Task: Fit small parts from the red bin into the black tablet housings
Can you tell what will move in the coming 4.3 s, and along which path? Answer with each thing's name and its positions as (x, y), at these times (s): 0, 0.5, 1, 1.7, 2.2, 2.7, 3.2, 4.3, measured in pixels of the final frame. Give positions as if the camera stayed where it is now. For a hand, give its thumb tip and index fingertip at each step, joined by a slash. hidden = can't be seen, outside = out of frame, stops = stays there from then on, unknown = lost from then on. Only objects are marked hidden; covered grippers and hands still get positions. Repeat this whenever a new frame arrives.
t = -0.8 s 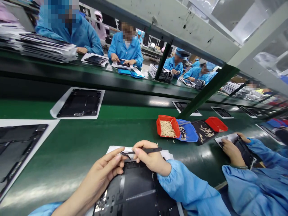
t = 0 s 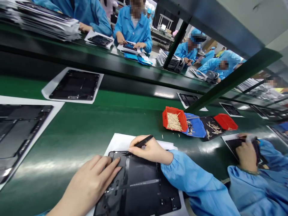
black tweezers: (142, 143) (138, 149) (138, 151) (140, 146) (144, 147) (145, 144) (144, 143) (145, 146)
left hand: (116, 170)/(119, 160) (117, 168)/(119, 158) (118, 168)/(121, 155) (119, 168)/(121, 154) (113, 171)/(123, 161) (117, 171)/(124, 159) (117, 169)/(127, 155) (117, 168)/(128, 154)
right hand: (129, 150)/(130, 151) (126, 153)/(124, 154) (125, 154)/(124, 155) (128, 147)/(128, 153) (133, 148)/(132, 151) (133, 146)/(132, 150) (134, 145)/(133, 150) (135, 147)/(132, 151)

